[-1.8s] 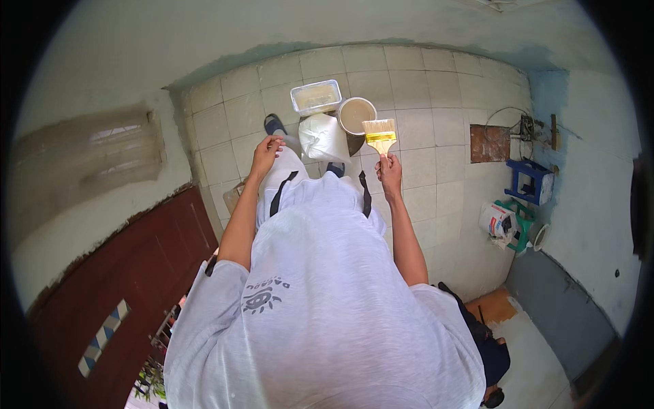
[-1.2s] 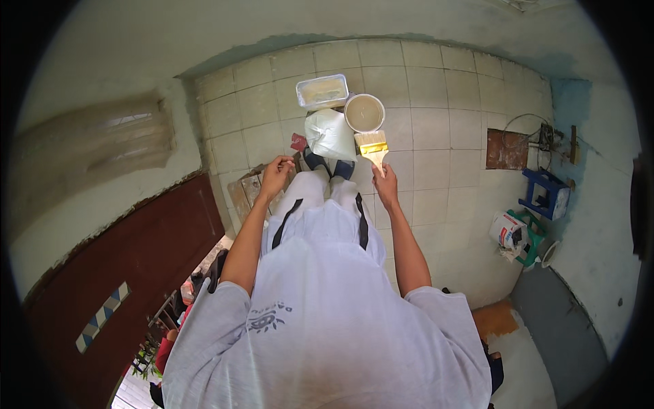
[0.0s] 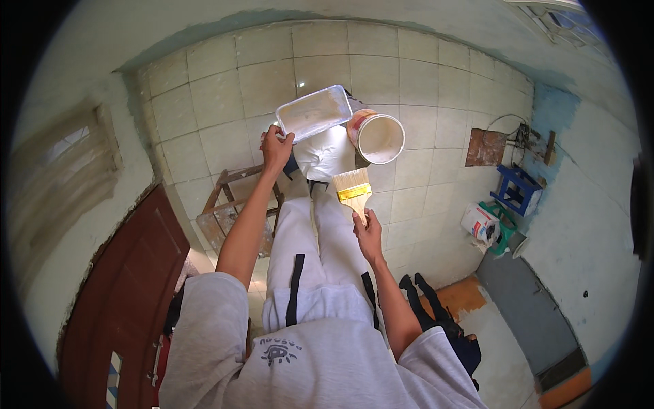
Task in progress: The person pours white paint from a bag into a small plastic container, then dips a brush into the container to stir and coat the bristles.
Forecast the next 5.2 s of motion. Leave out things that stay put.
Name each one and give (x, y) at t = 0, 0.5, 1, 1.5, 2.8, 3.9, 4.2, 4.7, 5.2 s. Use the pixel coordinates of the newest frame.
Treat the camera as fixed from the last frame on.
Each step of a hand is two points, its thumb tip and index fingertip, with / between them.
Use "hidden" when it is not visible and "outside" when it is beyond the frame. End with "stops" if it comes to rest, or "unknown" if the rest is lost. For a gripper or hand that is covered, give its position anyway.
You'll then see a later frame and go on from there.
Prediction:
clear rectangular plastic container: (314, 112) (288, 138) (310, 169) (316, 176) (263, 159) (254, 155) (255, 158) (250, 169) (260, 164)
wide paintbrush with wooden handle: (355, 194) (389, 164) (379, 136) stops
plastic bag of white paint: (323, 153) (323, 153) (323, 153) (323, 153) (325, 148) (329, 169) (327, 189) (319, 185) (318, 153)
left hand: (293, 135)/(282, 134) (280, 167)/(274, 163) (301, 195)/(295, 193) (311, 202)/(301, 197) (266, 182)/(264, 181) (253, 180)/(250, 182) (253, 184)/(252, 185) (254, 192)/(253, 193) (266, 187)/(264, 188)
right hand: (353, 214)/(356, 212) (388, 181)/(390, 180) (380, 155)/(387, 146) (376, 180)/(380, 169) (308, 163)/(315, 162) (354, 195)/(354, 190) (354, 210)/(350, 206) (350, 211)/(338, 207) (351, 172)/(338, 171)

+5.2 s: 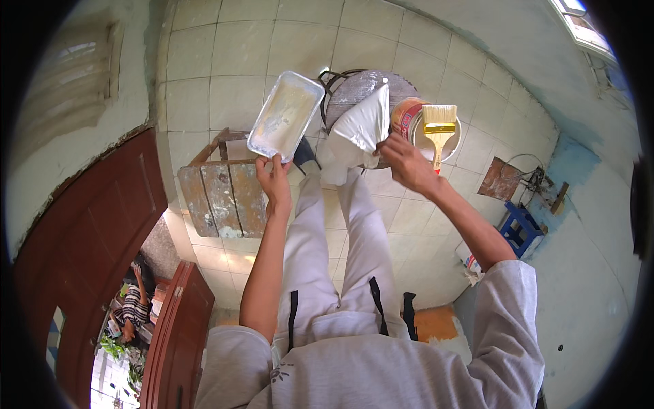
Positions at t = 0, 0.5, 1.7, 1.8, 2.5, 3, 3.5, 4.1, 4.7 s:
clear rectangular plastic container: (286, 116) (304, 119) (302, 125) (302, 124) (293, 120) (299, 114) (305, 110) (306, 116) (291, 114)
plastic bag of white paint: (361, 126) (358, 120) (353, 120) (354, 119) (349, 119) (350, 115) (351, 118) (357, 116) (349, 115)
left hand: (277, 153)/(274, 155) (294, 155)/(288, 156) (298, 161)/(290, 157) (298, 161)/(290, 157) (290, 155)/(282, 154) (293, 150)/(283, 147) (297, 149)/(288, 142) (300, 154)/(291, 150) (287, 150)/(277, 147)
right hand: (394, 161)/(381, 155) (365, 138)/(364, 131) (323, 161)/(332, 128) (320, 165)/(333, 127) (325, 160)/(324, 121) (340, 148)/(336, 116) (356, 142)/(346, 115) (359, 145)/(348, 117) (317, 146)/(332, 106)

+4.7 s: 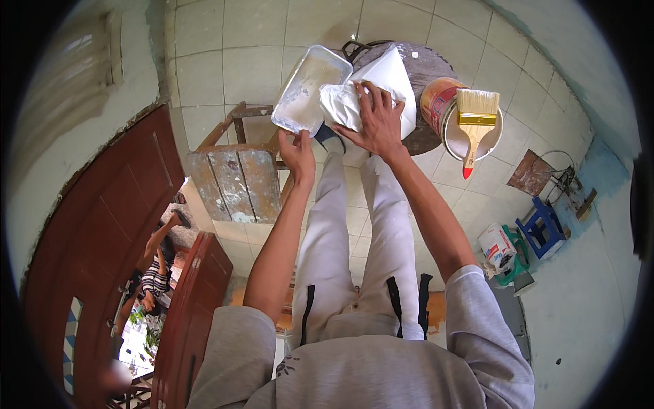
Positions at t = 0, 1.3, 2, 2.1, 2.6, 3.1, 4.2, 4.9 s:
clear rectangular plastic container: (311, 90) (310, 77) (314, 61) (318, 60) (327, 60) (319, 66) (326, 60) (324, 64)
left hand: (306, 130)/(295, 126) (307, 117)/(294, 116) (306, 101)/(294, 103) (308, 98)/(296, 101) (315, 98)/(304, 101) (314, 104)/(304, 109) (306, 91)/(300, 98) (301, 100)/(291, 103)
right hand: (340, 128)/(357, 84) (343, 118)/(353, 84) (355, 101)/(351, 79) (358, 100)/(354, 83) (349, 95)/(363, 85) (328, 118)/(356, 79) (364, 103)/(367, 87) (366, 97)/(372, 88)

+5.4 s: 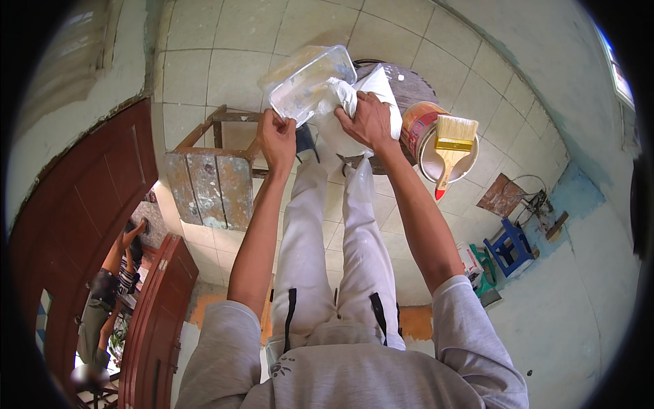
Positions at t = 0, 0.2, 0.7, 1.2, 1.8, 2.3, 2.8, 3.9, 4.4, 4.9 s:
clear rectangular plastic container: (310, 84) (307, 86) (307, 85) (308, 84) (306, 81) (325, 67) (334, 64) stops
left hand: (291, 119)/(281, 123) (290, 123)/(280, 126) (291, 121)/(280, 124) (293, 120)/(282, 122) (282, 111)/(261, 98) (301, 93)/(287, 69) (309, 93)/(297, 70) (306, 96)/(295, 75) (304, 94)/(293, 67) (307, 95)/(296, 68)
right hand: (337, 112)/(352, 105) (323, 109)/(349, 100) (325, 107)/(349, 96) (329, 103)/(349, 96) (331, 102)/(341, 95) (334, 102)/(345, 97) (336, 101)/(347, 97) (321, 130)/(350, 101) (338, 117)/(347, 105) (346, 112)/(346, 105)

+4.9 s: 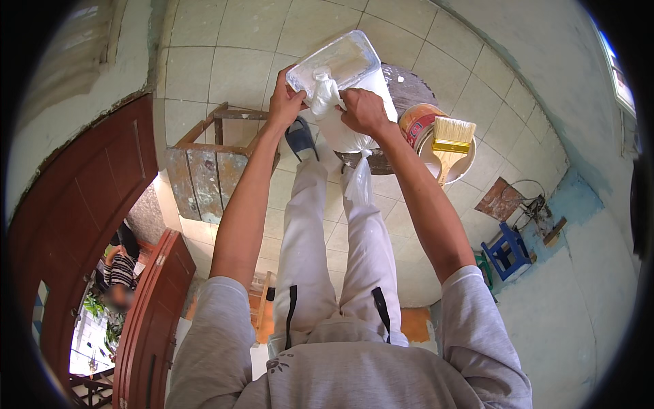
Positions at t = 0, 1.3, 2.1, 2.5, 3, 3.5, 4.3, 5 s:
left hand: (307, 93)/(297, 66) (305, 105)/(293, 76) (307, 107)/(293, 80) (305, 107)/(292, 82) (304, 103)/(292, 74) stops
right hand: (345, 110)/(345, 104) (345, 114)/(348, 110) (333, 118)/(346, 105) (328, 128)/(344, 105) (336, 118)/(344, 109) (332, 119)/(343, 111) (350, 120)/(343, 104) (350, 117)/(335, 101)

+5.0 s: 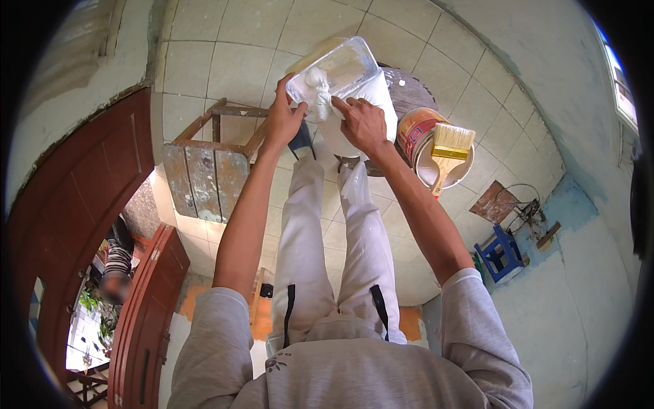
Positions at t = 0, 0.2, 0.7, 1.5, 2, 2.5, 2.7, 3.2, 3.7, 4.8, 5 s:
clear rectangular plastic container: (332, 74) (334, 74) (331, 74) (329, 72) (336, 68) (336, 67) (338, 67) (340, 67) (335, 68) (345, 62) (342, 64)
left hand: (306, 103)/(293, 74) (307, 104)/(295, 75) (305, 108)/(293, 81) (304, 103)/(292, 79) (305, 96)/(296, 70) (306, 93)/(296, 66) (307, 93)/(299, 64) (309, 96)/(302, 66) (308, 98)/(296, 72) (313, 90)/(305, 60) (312, 94)/(304, 64)
right hand: (350, 117)/(335, 102) (349, 118)/(334, 101) (341, 120)/(338, 104) (334, 140)/(357, 102) (356, 133)/(357, 104) (355, 129)/(354, 104) (355, 127)/(354, 106) (355, 129)/(356, 111) (343, 129)/(355, 100) (355, 119)/(362, 100) (351, 120)/(361, 97)

